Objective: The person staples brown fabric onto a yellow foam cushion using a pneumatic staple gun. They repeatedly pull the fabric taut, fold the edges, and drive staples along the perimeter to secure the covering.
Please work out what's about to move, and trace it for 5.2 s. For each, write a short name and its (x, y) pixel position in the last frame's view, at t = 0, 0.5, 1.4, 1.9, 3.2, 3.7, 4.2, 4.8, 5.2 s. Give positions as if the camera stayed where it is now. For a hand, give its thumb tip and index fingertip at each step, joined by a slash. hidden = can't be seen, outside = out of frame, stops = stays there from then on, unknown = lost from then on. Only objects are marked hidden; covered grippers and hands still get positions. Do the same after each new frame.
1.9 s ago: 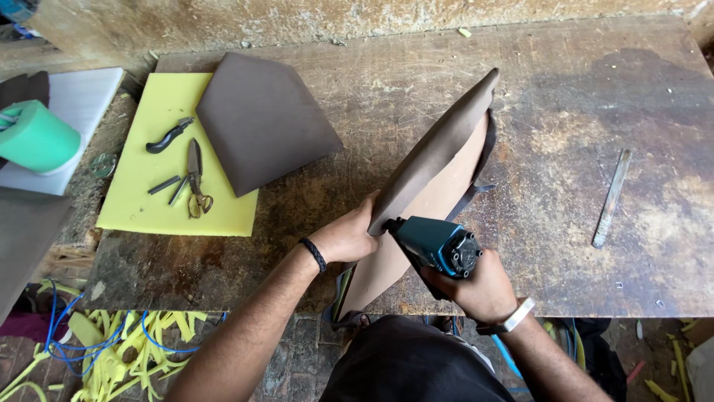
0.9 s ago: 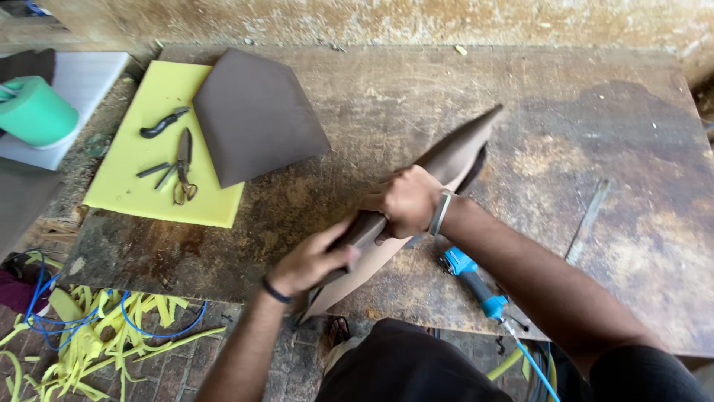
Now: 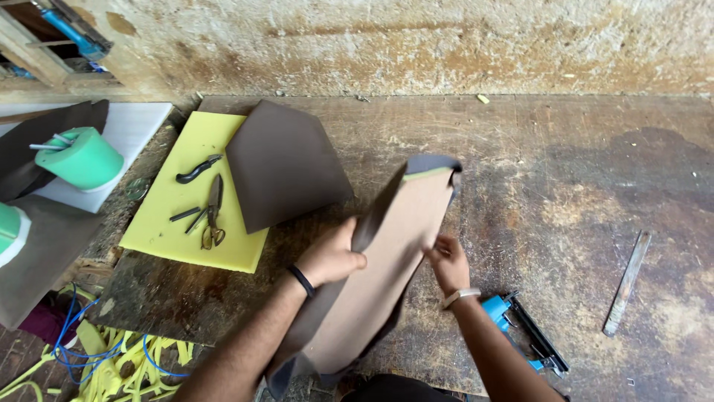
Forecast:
board cushion with brown fabric wrapped around its edges: (374, 268) (375, 273) (380, 278) (393, 279) (372, 265) (355, 266) (353, 256) (354, 241) (339, 243)
blue pneumatic staple gun: (522, 332) (522, 332) (510, 325) (493, 252) (447, 299) (447, 299) (447, 299) (447, 299) (473, 293)
left hand: (366, 261)/(365, 226) (390, 187)/(413, 207) (407, 216)/(414, 178) (416, 218)/(430, 177) (309, 373)/(303, 312) (289, 317)/(293, 301) (289, 288)/(287, 283) (296, 285)/(295, 249) (284, 288)/(277, 243)
right hand: (426, 244)/(433, 244) (418, 187)/(415, 209) (481, 338)/(524, 302) (488, 266)/(492, 244) (326, 346)/(292, 344) (297, 323)/(288, 321) (284, 339)/(268, 307) (312, 293)/(304, 296) (457, 316)/(482, 283)

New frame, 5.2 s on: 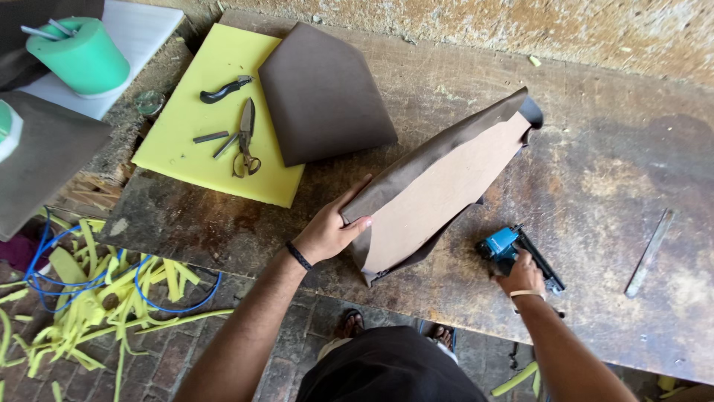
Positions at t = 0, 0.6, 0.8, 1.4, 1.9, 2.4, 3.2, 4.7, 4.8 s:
board cushion with brown fabric wrapped around its edges: (441, 184) (437, 180) (434, 177) (455, 182) (460, 191) (460, 198) (463, 197) (472, 185) (473, 182)
blue pneumatic staple gun: (515, 255) (405, 261) (404, 256) (510, 246) (513, 217) (527, 210) (540, 187) (486, 220) (481, 223)
left hand: (372, 224)/(366, 177) (365, 228)/(365, 176) (368, 231)/(368, 175) (388, 202)/(411, 173) (484, 139)/(503, 127) (485, 174)/(504, 129) (471, 181)/(508, 122) (422, 209)/(453, 148) (429, 222)/(450, 148)
right hand: (494, 274)/(524, 246) (395, 291)/(401, 268) (391, 287)/(395, 261) (486, 270)/(494, 268) (494, 240)/(501, 223) (516, 238)/(521, 222) (523, 219)/(526, 206) (478, 249)/(484, 226) (472, 254)/(478, 239)

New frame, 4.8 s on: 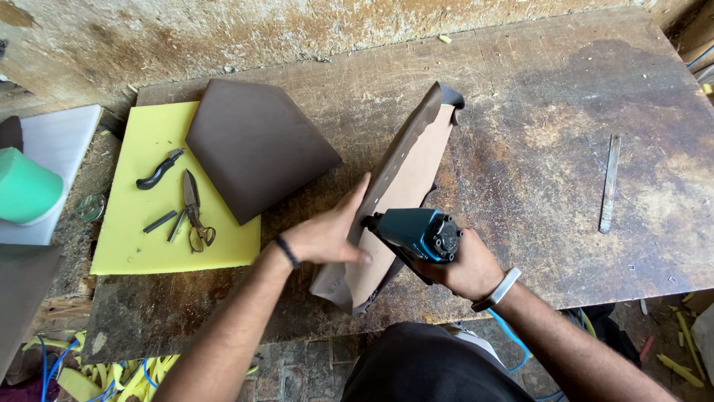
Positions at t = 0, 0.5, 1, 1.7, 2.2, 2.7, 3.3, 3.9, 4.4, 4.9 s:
board cushion with brown fabric wrapped around its edges: (396, 199) (395, 195) (392, 195) (378, 207) (378, 210) (357, 171) (423, 207) (427, 197) (422, 207) (430, 207)
blue pneumatic staple gun: (415, 238) (412, 261) (396, 277) (481, 248) (516, 254) (516, 254) (516, 254) (516, 254) (516, 254) (505, 225)
left hand: (368, 252)/(364, 173) (345, 256)/(337, 203) (353, 292)/(334, 209) (312, 266)/(315, 221) (353, 212)/(347, 191) (283, 255)/(303, 236) (392, 229)/(405, 209) (436, 98)/(442, 87) (444, 132)/(432, 95) (450, 136)/(445, 85)
right hand: (419, 269)/(421, 250) (411, 293)/(411, 276) (395, 306)/(398, 283) (472, 264)/(485, 234) (485, 262)/(490, 243) (441, 159)/(443, 141) (432, 187)/(404, 171) (475, 102)/(453, 114) (452, 132)/(446, 152) (503, 241)/(518, 226)

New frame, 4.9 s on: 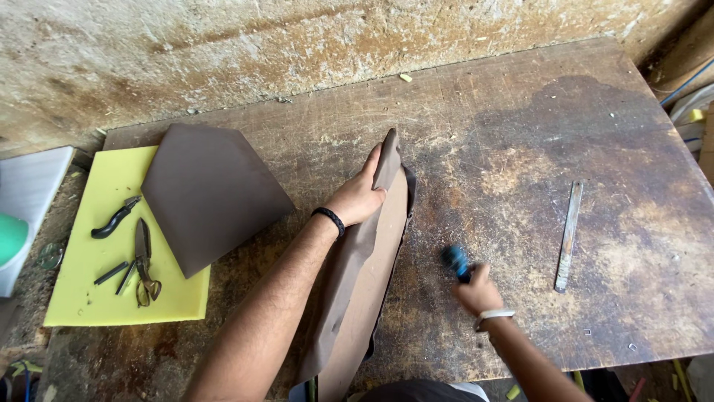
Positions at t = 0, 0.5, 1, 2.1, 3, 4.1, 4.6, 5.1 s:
board cushion with brown fabric wrapped around its edges: (363, 268) (364, 263) (366, 266) (330, 253) (353, 232) (352, 243) (344, 252) (344, 248)
blue pneumatic staple gun: (462, 270) (441, 168) (433, 195) (431, 272) (427, 276) (427, 276) (427, 276) (446, 275)
left hand: (382, 193)/(375, 141) (381, 202)/(377, 142) (385, 223)/(373, 147) (316, 258)/(305, 214) (327, 227)/(342, 191) (358, 211)/(352, 158) (356, 210)/(346, 150) (351, 215)/(346, 158)
right hand: (458, 288)/(477, 270) (441, 189)/(443, 185) (436, 217)/(431, 202) (430, 289)/(435, 277) (386, 184)/(371, 189) (378, 184)/(363, 190) (402, 196)/(388, 193) (420, 285)/(453, 264)

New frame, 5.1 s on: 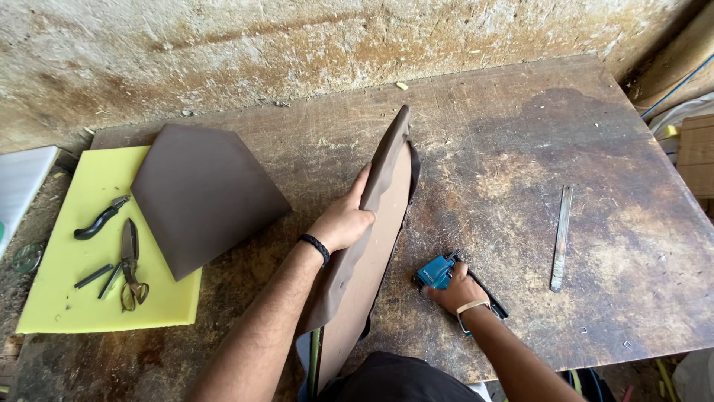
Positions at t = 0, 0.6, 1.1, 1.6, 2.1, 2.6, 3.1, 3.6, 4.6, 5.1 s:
board cushion with brown fabric wrapped around its edges: (359, 251) (361, 252) (356, 253) (362, 254) (360, 255) (363, 251) (358, 253) (349, 269) (366, 262) (407, 267)
blue pneumatic staple gun: (452, 283) (444, 197) (418, 213) (415, 244) (413, 240) (411, 253) (453, 264) (482, 293) (487, 284) (468, 275)
left hand: (367, 218)/(363, 161) (360, 223)/(363, 162) (362, 227)/(365, 160) (380, 202)/(371, 165) (383, 200)/(373, 165) (385, 198)/(374, 164) (356, 201)/(345, 172) (297, 272)/(295, 263) (320, 286)/(306, 281) (323, 263)/(304, 253)
right hand: (427, 292)/(459, 271) (437, 221)/(439, 200) (422, 235)/(421, 222) (414, 270)/(414, 257) (411, 265)/(412, 255) (411, 278)/(414, 267) (445, 287)/(459, 283) (472, 312)/(482, 278) (486, 302)/(494, 273) (465, 300)/(468, 269)

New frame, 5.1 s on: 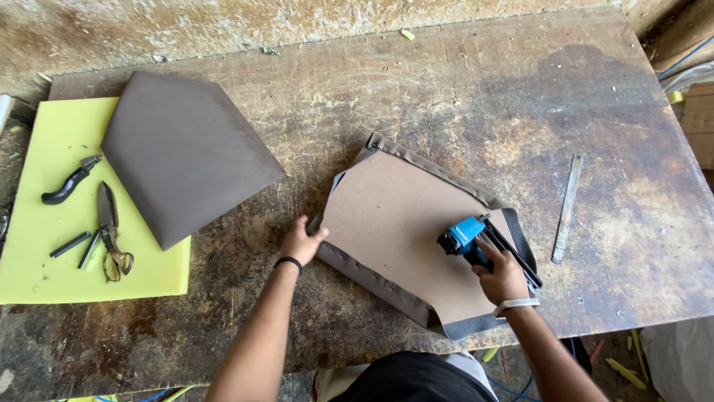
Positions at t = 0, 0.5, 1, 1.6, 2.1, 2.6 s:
board cushion with brown fabric wrapped around its edges: (415, 234) (415, 256) (413, 259) (416, 256) (420, 260) (418, 267)
blue pneumatic staple gun: (482, 248) (490, 260) (490, 260) (490, 260) (488, 249) (401, 232)
left hand: (327, 230)/(305, 218) (333, 278)/(316, 271) (314, 261)/(332, 250) (331, 245)/(345, 233) (352, 247)/(336, 219) (353, 248)/(336, 221)
right hand: (474, 270)/(479, 240) (412, 277)/(414, 267) (329, 232)/(338, 249) (340, 253)/(351, 271) (479, 276)/(498, 249) (415, 250)/(427, 250)

